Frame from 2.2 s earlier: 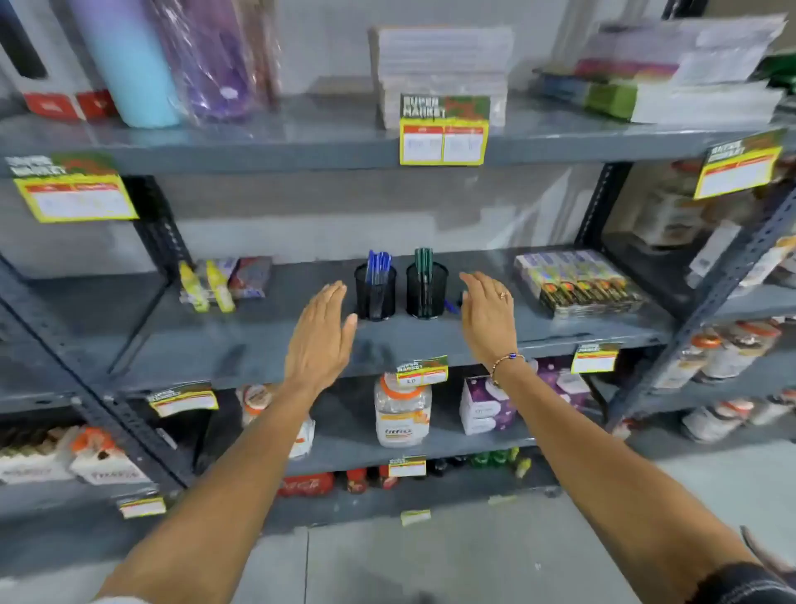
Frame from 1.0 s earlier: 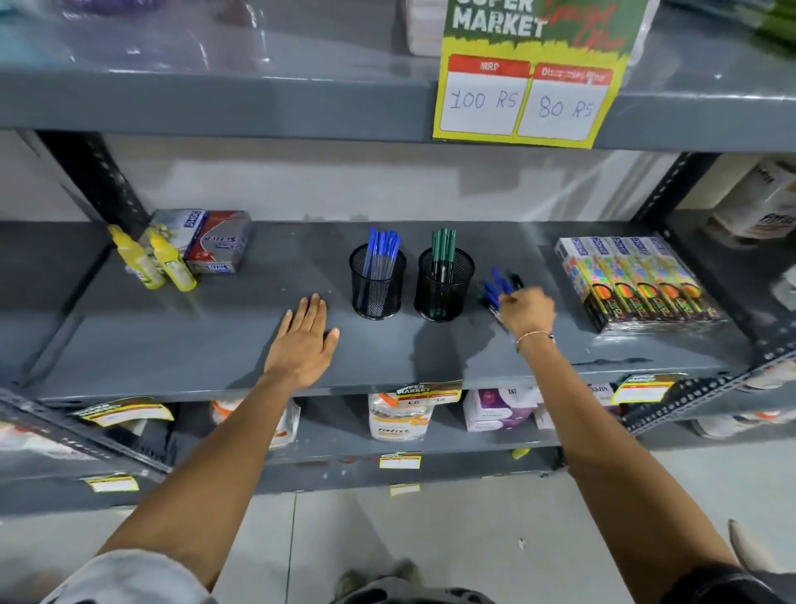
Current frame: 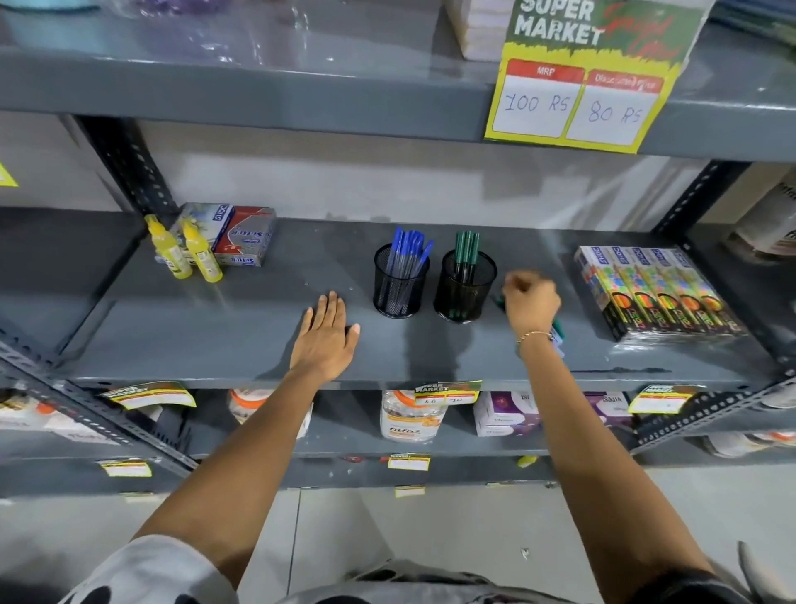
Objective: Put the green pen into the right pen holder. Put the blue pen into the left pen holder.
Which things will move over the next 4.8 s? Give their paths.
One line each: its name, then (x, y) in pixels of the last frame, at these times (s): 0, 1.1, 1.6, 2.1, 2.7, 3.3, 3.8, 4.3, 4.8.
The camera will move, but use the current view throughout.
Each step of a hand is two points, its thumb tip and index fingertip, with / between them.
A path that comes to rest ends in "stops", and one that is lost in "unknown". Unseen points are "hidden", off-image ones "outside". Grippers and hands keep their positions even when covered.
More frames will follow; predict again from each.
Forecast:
green pen: hidden (516, 275) (407, 345) (411, 345) (510, 230) (495, 273) stops
blue pen: hidden hidden (538, 323) (538, 323) (538, 323) (538, 323) (542, 317) (594, 266) (425, 260)
right hand: (512, 282)/(506, 285) (545, 284)/(532, 265) (487, 309)/(494, 265) (404, 340)/(424, 351) (498, 234)/(496, 246) (534, 318)/(537, 323) (532, 327)/(549, 325) (565, 270)/(566, 269) (414, 248)/(422, 259)

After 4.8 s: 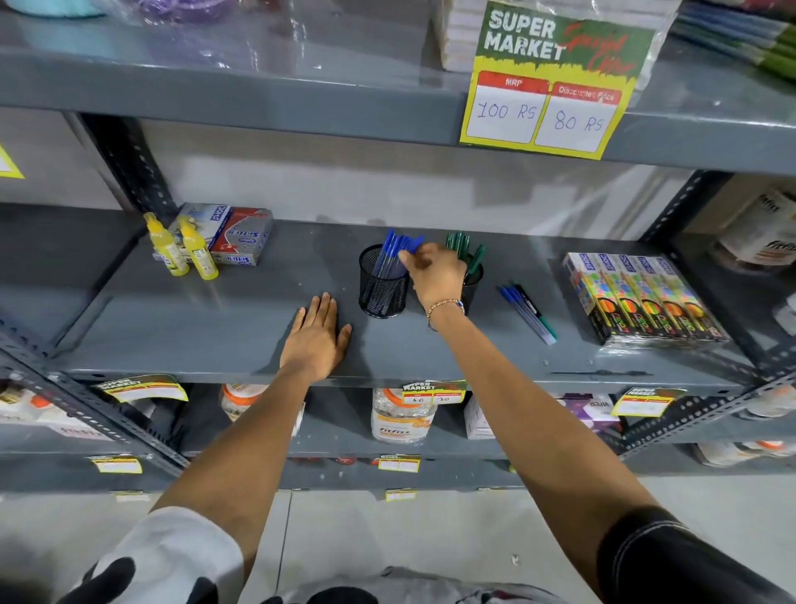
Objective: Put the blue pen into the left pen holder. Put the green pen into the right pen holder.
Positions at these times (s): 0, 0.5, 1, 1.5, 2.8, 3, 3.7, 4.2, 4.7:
blue pen: (526, 315) (526, 315) (512, 305) (413, 228) (405, 268) (405, 268) hidden hidden hidden
blue pen: (531, 313) (531, 313) (531, 313) (531, 313) (516, 302) (510, 302) (405, 264) stops
right hand: (404, 250)/(412, 260) (526, 325)/(537, 328) (523, 327)/(534, 325) (404, 239)/(408, 242) (528, 320)/(542, 322) (529, 324)/(537, 322) (423, 245)/(429, 253) (545, 311)/(518, 323) (529, 308)/(533, 309)

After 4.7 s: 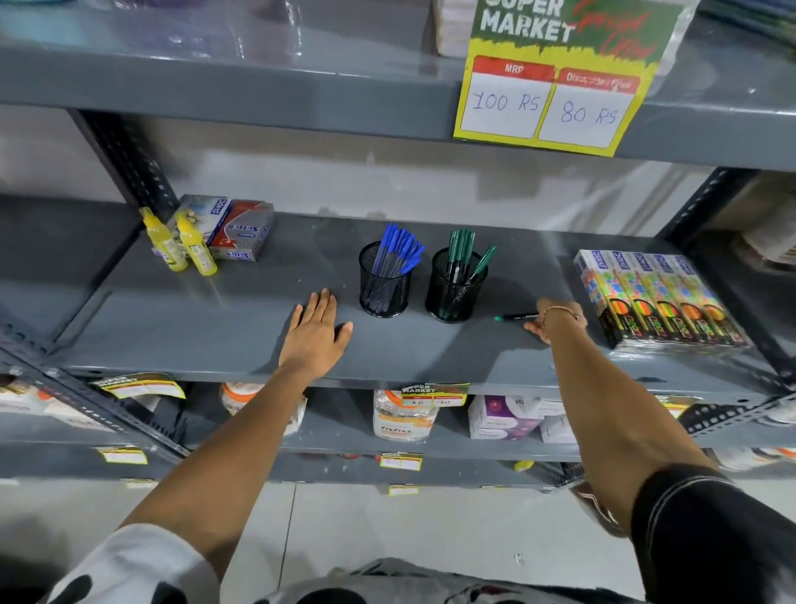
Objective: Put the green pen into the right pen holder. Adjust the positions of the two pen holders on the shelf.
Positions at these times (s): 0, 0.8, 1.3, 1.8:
green pen: (476, 270) (476, 270) (476, 270) (482, 286)
green pen: (522, 316) (461, 249) (437, 259) (443, 265)
left hand: (347, 321)/(329, 293) (345, 322)/(327, 294) (378, 312)/(333, 265) (400, 305)/(372, 280)
right hand: (536, 309)/(540, 310) (456, 244)/(461, 254) (458, 294)/(505, 280) (443, 318)/(476, 295)

